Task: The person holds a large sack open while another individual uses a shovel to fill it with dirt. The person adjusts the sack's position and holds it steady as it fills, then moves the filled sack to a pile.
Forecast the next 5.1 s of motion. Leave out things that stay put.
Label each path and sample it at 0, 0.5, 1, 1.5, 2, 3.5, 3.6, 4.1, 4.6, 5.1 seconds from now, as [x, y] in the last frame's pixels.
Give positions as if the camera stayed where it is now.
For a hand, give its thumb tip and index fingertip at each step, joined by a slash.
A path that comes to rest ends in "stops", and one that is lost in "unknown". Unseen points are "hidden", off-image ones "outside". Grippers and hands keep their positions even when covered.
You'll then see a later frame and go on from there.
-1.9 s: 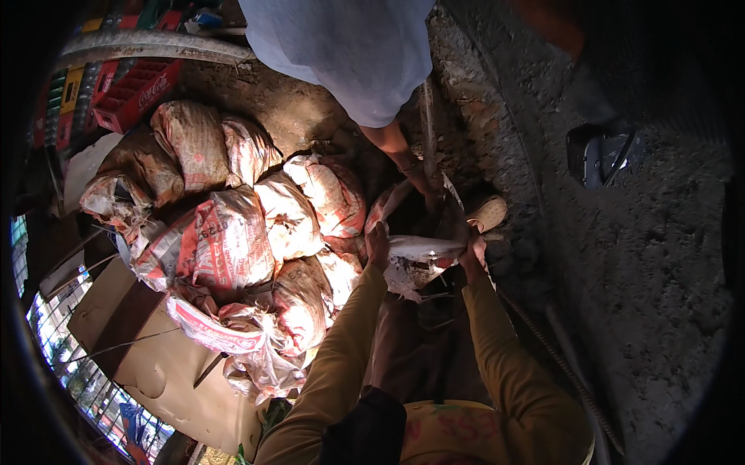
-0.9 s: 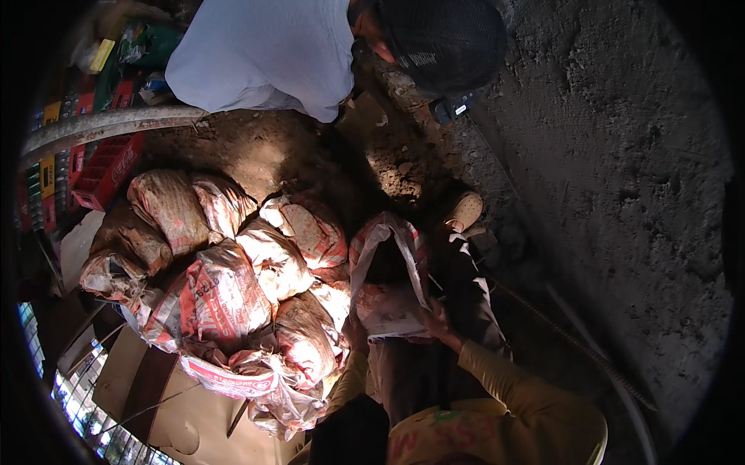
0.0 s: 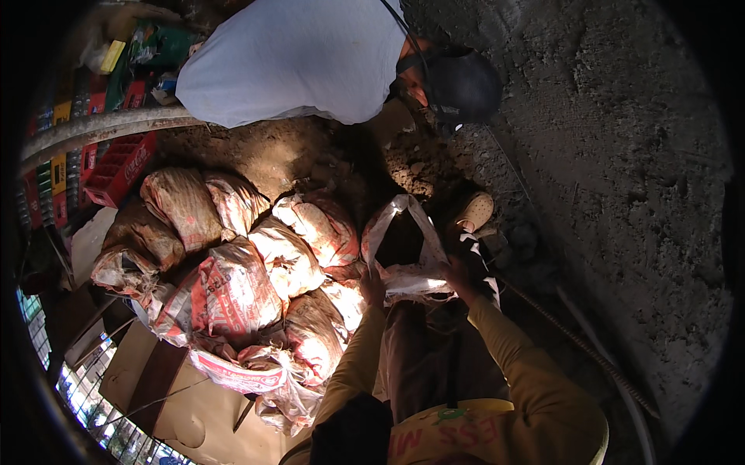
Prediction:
left hand: [375, 267]/[371, 267] [428, 349]/[394, 332] [425, 338]/[397, 316] unknown
right hand: [439, 263]/[441, 258] [441, 263]/[442, 259] [444, 262]/[445, 257] [443, 262]/[444, 258] [443, 260]/[445, 257] [442, 261]/[444, 255] [444, 261]/[446, 256] [439, 265]/[440, 267] [439, 271]/[438, 270] [443, 247]/[449, 231]

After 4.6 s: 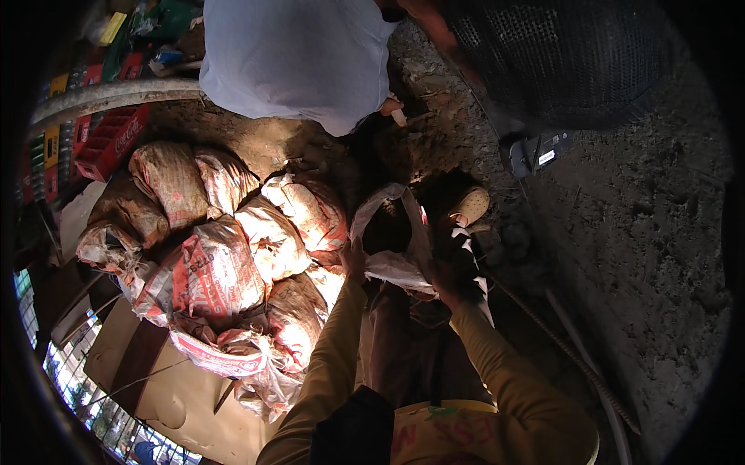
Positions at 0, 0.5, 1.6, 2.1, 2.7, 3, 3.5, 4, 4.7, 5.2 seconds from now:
white woven sack of dirt: [391, 236] [398, 230] [394, 243] [406, 239] [382, 271] [389, 246] [392, 245] [395, 242] stops
left hand: [357, 237]/[362, 244] [352, 223]/[360, 233] [359, 226]/[368, 235] [365, 222]/[373, 229] [343, 298]/[351, 298] [362, 267]/[364, 270] [364, 260]/[367, 267] [366, 259]/[368, 264] [366, 255]/[367, 258] [365, 252]/[368, 259]
right hand: [429, 263]/[428, 262] [435, 239]/[442, 223] [449, 241]/[443, 234] [449, 240]/[448, 233] [420, 306]/[420, 293] [425, 262]/[430, 264] [431, 261]/[436, 260] stops

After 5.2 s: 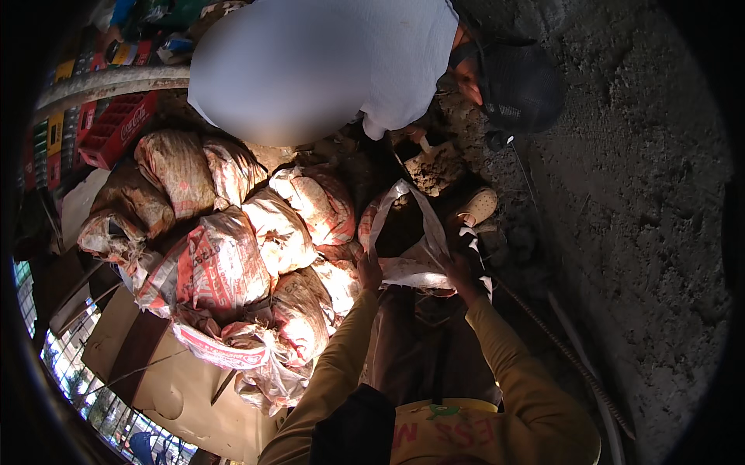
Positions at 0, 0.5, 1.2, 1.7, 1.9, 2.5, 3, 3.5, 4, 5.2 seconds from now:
white woven sack of dirt: [403, 236] [405, 234] [412, 237] [403, 238] [409, 230] [402, 256] [406, 238] [402, 239] [405, 237] [410, 230]
left hand: [374, 249]/[376, 255] [372, 246]/[373, 252] [383, 235]/[382, 229] [378, 229]/[382, 234] [377, 230]/[378, 232] [363, 279]/[370, 282] [381, 253]/[382, 248] [378, 254]/[378, 248] [376, 252]/[374, 249] [379, 237]/[381, 238]
right hand: [441, 255]/[443, 254] [440, 255]/[444, 255] [456, 242]/[466, 229] [468, 242]/[469, 231] [461, 235]/[464, 226] [438, 284]/[441, 282] [445, 259]/[447, 253] [443, 256]/[444, 255] [440, 258]/[440, 256] [460, 251]/[469, 232]

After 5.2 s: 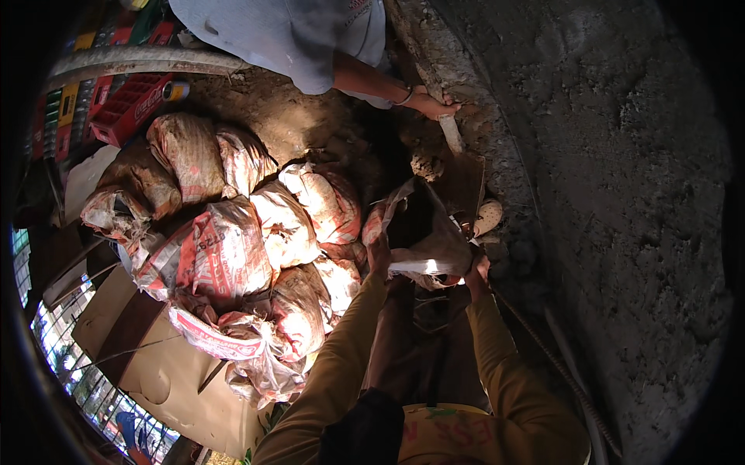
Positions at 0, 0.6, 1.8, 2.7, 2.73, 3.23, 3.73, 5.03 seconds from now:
white woven sack of dirt: [417, 235] [399, 233] [388, 282] [239, 392] [214, 412] [93, 393] [121, 333] [146, 268]
empty red-printed cement sack: [215, 335] [215, 335] [215, 335] [215, 335] [215, 335] [215, 335] [215, 335] [184, 385]
left hand: [386, 239]/[387, 240] [368, 243]/[368, 233] [384, 287]/[380, 282] [260, 351]/[261, 344] [237, 358]/[236, 353] [104, 391]/[102, 390] [137, 341]/[145, 334] [211, 426]/[205, 420]
right hand: [464, 259]/[475, 242] [435, 255]/[439, 240] [443, 298]/[443, 298] [314, 360]/[308, 332] [271, 378]/[265, 361] [95, 374]/[92, 366] [111, 313]/[117, 299] [173, 262]/[173, 254]

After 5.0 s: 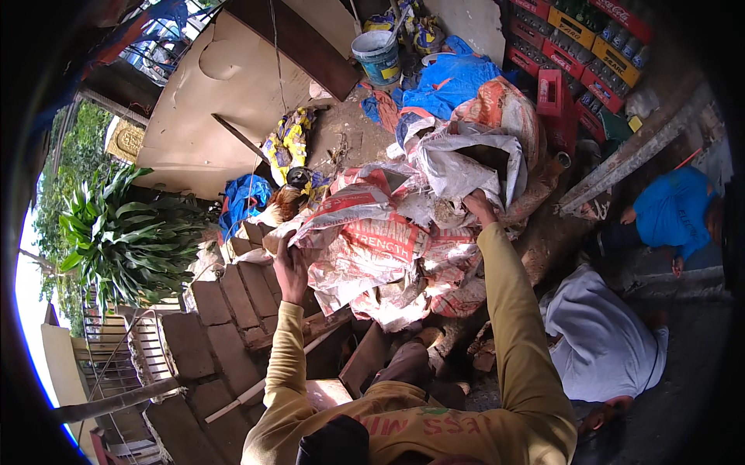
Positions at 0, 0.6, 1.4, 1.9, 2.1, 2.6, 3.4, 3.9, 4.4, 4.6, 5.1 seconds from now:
white woven sack of dirt: [468, 169] [466, 195] stops
empty red-printed cement sack: [347, 209] [294, 258] [330, 336] [321, 357] [339, 354] [413, 379] [459, 348] [448, 351] [481, 362] [488, 368] [455, 376]
left hand: [295, 247]/[296, 233] [224, 288]/[232, 285] [301, 380]/[306, 380] [284, 375]/[295, 367] [328, 378]/[329, 365] [412, 363]/[416, 337] [444, 313]/[430, 321] [455, 326]/[451, 324] [468, 352]/[472, 344] [475, 336]/[481, 331] [467, 325]/[459, 326]
right hand: [460, 190]/[461, 184] [488, 289]/[490, 277] [372, 290]/[367, 281] [342, 398]/[349, 397] [333, 416]/[334, 406] [393, 372]/[398, 358] [493, 402]/[509, 395] [470, 355]/[472, 344] [466, 356]/[469, 351] [496, 364]/[496, 358] [518, 378]/[514, 384]

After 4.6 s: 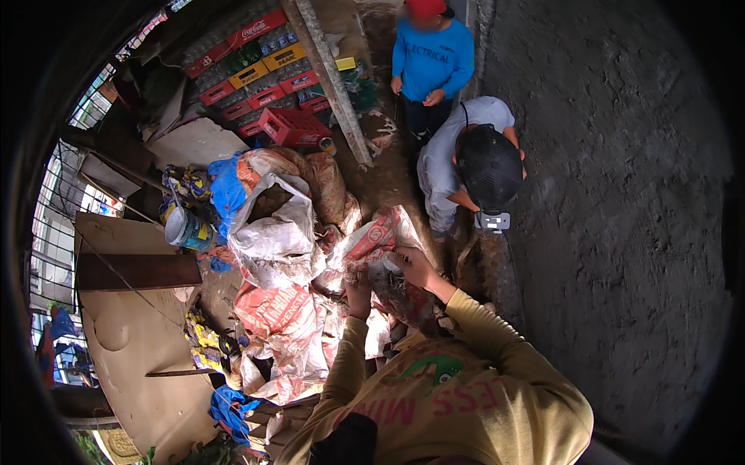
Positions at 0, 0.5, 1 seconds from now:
empty red-printed cement sack: [390, 265] [392, 296] [387, 289]
left hand: [363, 267]/[365, 262] [355, 271]/[355, 278] [359, 262]/[357, 257]
right hand: [391, 257]/[391, 257] [429, 245]/[436, 249] [388, 261]/[377, 247]

